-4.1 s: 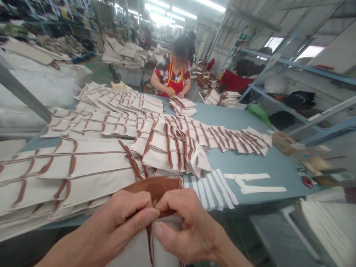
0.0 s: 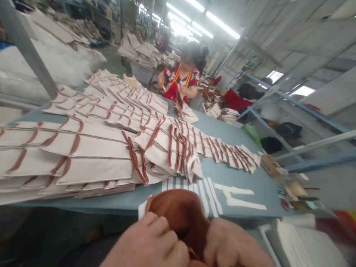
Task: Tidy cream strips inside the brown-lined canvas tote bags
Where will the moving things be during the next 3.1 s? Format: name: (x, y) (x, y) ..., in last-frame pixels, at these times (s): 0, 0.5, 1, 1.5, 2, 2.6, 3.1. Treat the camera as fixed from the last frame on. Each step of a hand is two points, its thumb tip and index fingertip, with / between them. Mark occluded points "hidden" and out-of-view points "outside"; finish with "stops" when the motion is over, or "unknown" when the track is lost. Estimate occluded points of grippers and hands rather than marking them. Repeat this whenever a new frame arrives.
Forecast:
brown-lined cream canvas tote bag: (175, 234) (168, 220) (177, 228) (175, 248) (168, 256) (153, 263) outside
left hand: (181, 247)/(169, 256) (157, 221)/(170, 225) (163, 222)/(159, 236) (155, 234)/(146, 254) (163, 238)/(144, 258) (151, 243)/(135, 253) (151, 245)/(129, 256)
right hand: outside (182, 257)/(186, 226) (181, 262)/(187, 215) outside/(177, 233) (175, 249)/(177, 247) (164, 239)/(167, 244) (155, 258)/(163, 255)

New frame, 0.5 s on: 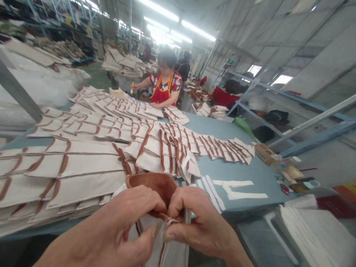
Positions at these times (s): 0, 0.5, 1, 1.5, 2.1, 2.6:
brown-lined cream canvas tote bag: (156, 222) (167, 229) (162, 248) (156, 257) (143, 266) outside
left hand: (147, 226)/(159, 227) (153, 226)/(151, 240) (144, 238)/(137, 260) (151, 241)/(134, 263) (140, 248)/(126, 260) (141, 250)/(121, 264)
right hand: (162, 253)/(175, 226) (166, 259)/(177, 215) outside/(164, 234) (162, 249)/(164, 247) (154, 242)/(156, 246) (145, 262)/(152, 257)

